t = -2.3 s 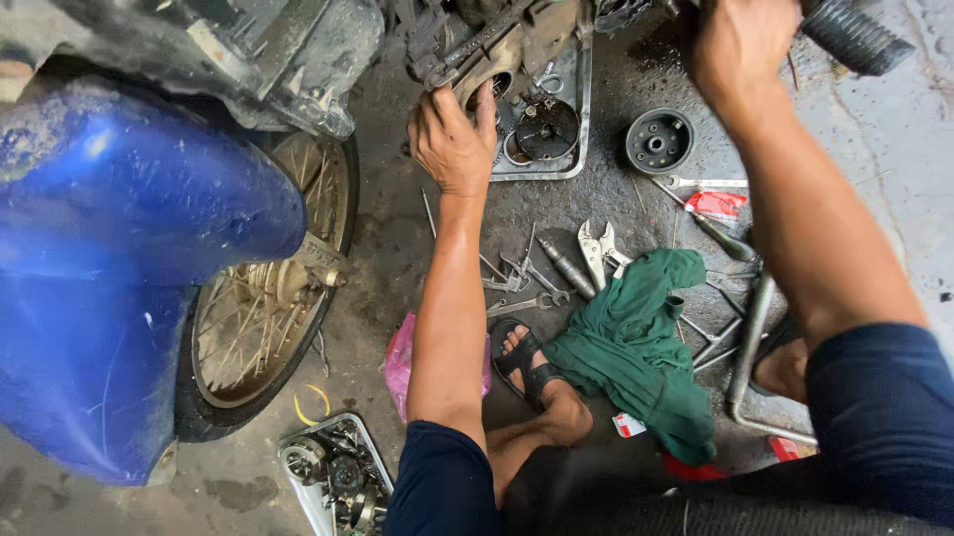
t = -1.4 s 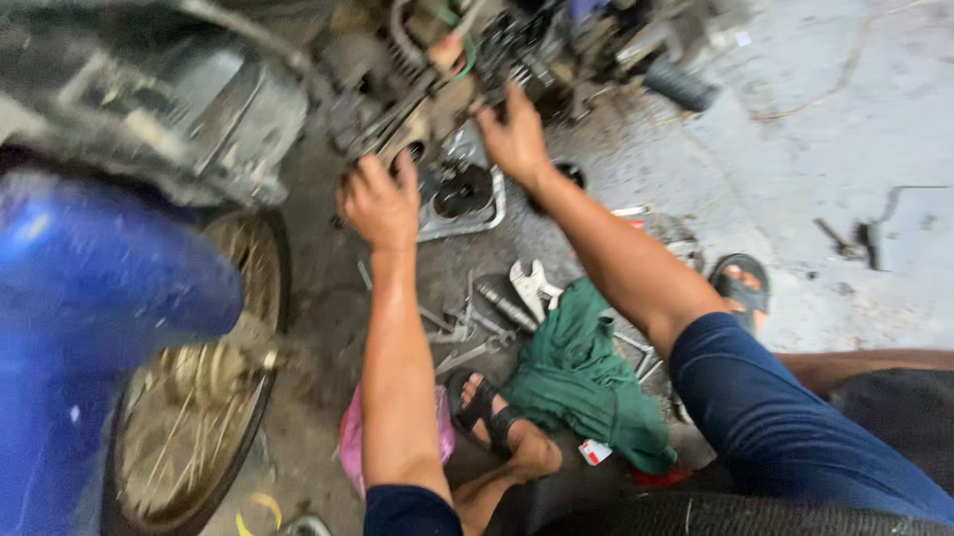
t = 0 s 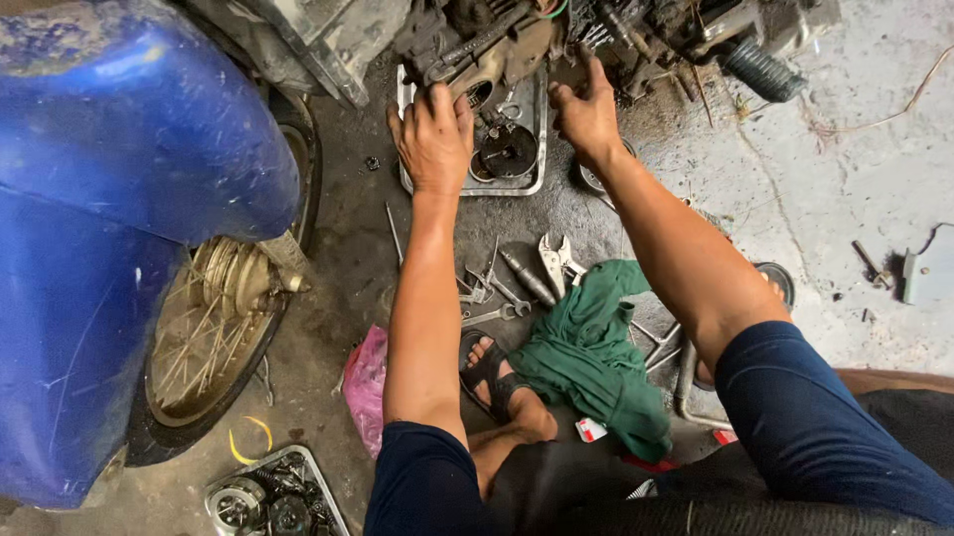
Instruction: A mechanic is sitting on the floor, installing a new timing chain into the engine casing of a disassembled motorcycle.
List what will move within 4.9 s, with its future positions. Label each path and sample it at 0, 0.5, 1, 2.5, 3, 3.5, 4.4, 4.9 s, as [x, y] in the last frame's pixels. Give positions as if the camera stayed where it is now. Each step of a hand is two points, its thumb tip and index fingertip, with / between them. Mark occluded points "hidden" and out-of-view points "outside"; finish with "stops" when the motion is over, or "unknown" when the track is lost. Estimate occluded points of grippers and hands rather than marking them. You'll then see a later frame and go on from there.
right hand: [559, 93]/[586, 47] [566, 76]/[592, 19] [576, 90]/[589, 20] [540, 241]/[553, 234] [472, 163]/[473, 115] [474, 166]/[474, 115] [473, 169]/[463, 107] [470, 162]/[460, 110]

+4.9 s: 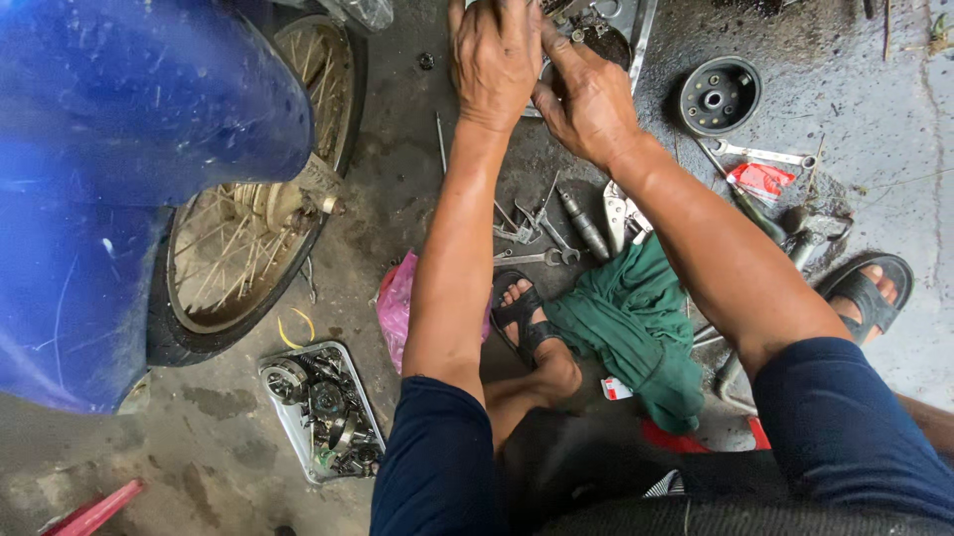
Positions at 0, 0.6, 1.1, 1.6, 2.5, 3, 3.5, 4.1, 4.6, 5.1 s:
green cloth rag: [634, 325] [634, 325] [634, 325] [634, 325] [634, 325] [620, 308] [583, 328] [585, 271] [608, 290] [608, 290]
pink plastic bag: [396, 310] [396, 310] [396, 310] [396, 310] [396, 310] [396, 310] [396, 310] [396, 310] [381, 331] [432, 234]
left hand: [537, 3]/outside [538, 5]/outside outside outside [535, 6]/outside [490, 248]/[476, 216] [526, 364]/[528, 320] [544, 332]/[532, 294] [392, 353]/[383, 338] [411, 277]/[395, 262]
right hand: [539, 89]/[536, 14] [533, 95]/[535, 5] [529, 94]/[538, 8] [532, 93]/[536, 16] [545, 124]/[558, 42] [611, 355]/[609, 282] [572, 297]/[596, 333] [619, 302]/[633, 278] [440, 300]/[442, 302] [463, 160]/[469, 174]

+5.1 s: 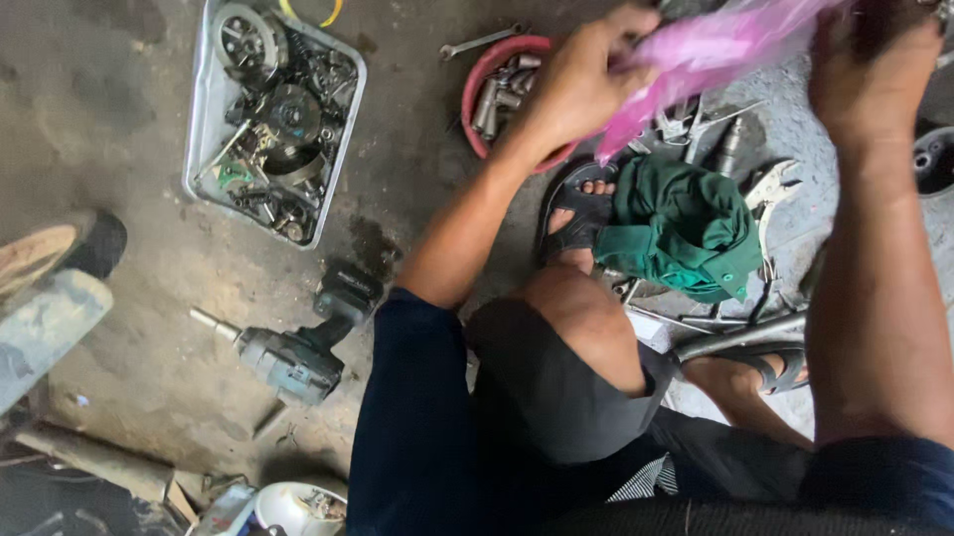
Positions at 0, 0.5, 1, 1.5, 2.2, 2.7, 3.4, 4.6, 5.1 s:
green cloth rag: [678, 228] [678, 228] [678, 228] [678, 228] [678, 228] [678, 228] [678, 228] [711, 212] [723, 198]
pink plastic bag: [713, 54] [670, 113] [686, 130] [701, 121] [701, 133] [666, 151] [666, 151] [596, 37] [601, 124]
small dark round roller: hidden hidden hidden hidden hidden outside [880, 241] hidden hidden
left hand: [658, 80]/[663, 44] [640, 228]/[620, 229] [675, 133]/[662, 131] [682, 106]/[700, 86] [671, 145]/[674, 133] outside/[947, 205] unknown
right hand: [836, 3]/[822, 27] [680, 134]/[723, 94] [689, 152]/[691, 130] [710, 166]/[741, 134] [785, 236]/[808, 213] [932, 256]/outside [888, 245]/[900, 226] [800, 184]/[817, 191] [740, 198]/[761, 182]

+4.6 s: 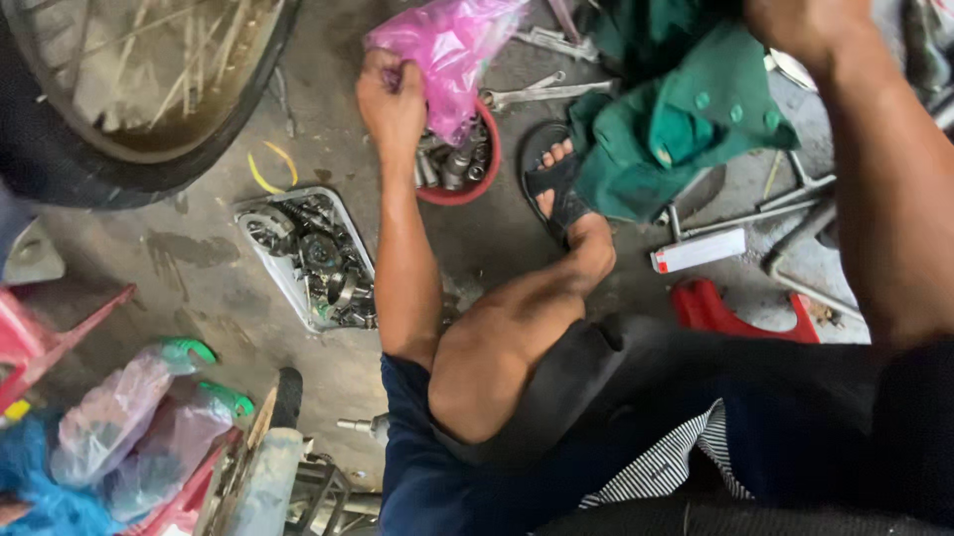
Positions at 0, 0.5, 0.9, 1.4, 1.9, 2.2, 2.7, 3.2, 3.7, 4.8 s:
green cloth rag: [678, 112] [661, 107] [714, 105] stops
pink plastic bag: [447, 52] [524, 102] stops
left hand: [416, 70]/[413, 75] outside [468, 2]/outside [747, 148]/[775, 80] outside outside outside outside outside outside
right hand: [760, 12]/[778, 13] [669, 102]/[692, 60] [654, 132]/[661, 114] [834, 63]/[789, 86] outside outside outside outside outside outside

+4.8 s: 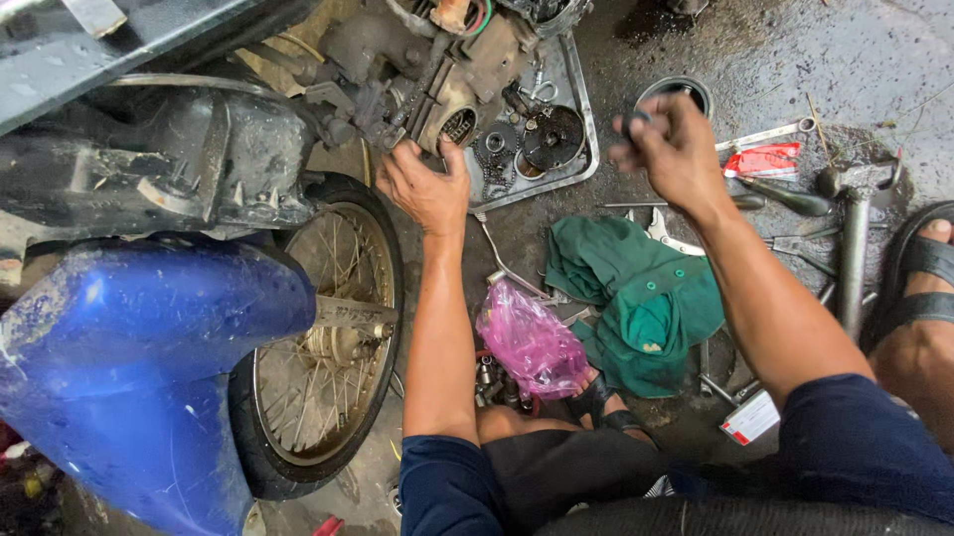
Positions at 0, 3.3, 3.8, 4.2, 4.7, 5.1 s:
left hand: [442, 146]/[421, 159] [440, 148]/[426, 158] [444, 143]/[424, 151] [452, 141]/[421, 124] [459, 139]/[424, 129] unknown

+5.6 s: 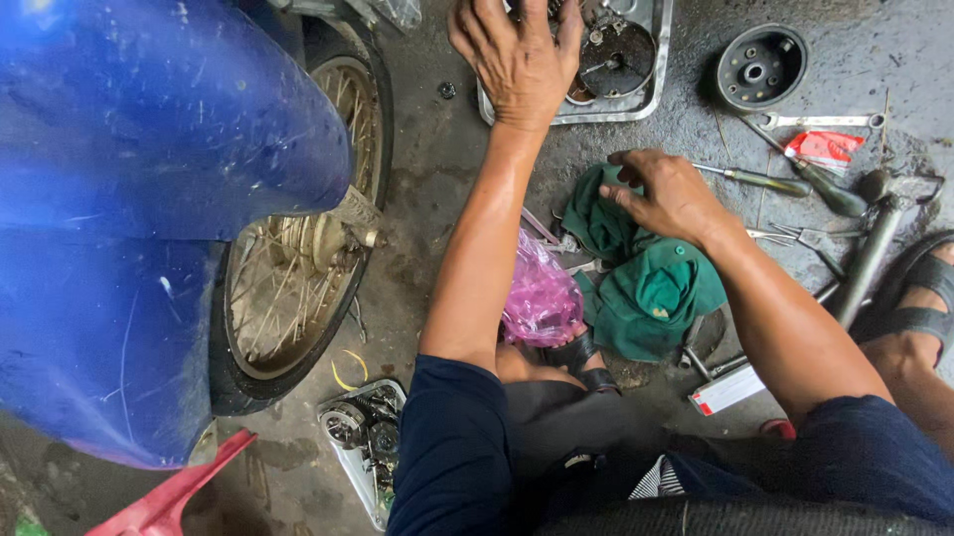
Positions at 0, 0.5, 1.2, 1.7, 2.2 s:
green cloth rag: [644, 268] [653, 265] [655, 239] stops
pink plastic bag: [540, 295] [540, 295] [540, 295] [520, 254] [528, 253]
left hand: outside [562, 15]/outside [505, 275]/[497, 259] [459, 258]/[450, 238] [493, 276]/[494, 277]
right hand: [605, 200]/[612, 171] [609, 210]/[618, 183] [684, 211]/[686, 204] [578, 249]/[597, 243] [557, 304]/[569, 302]

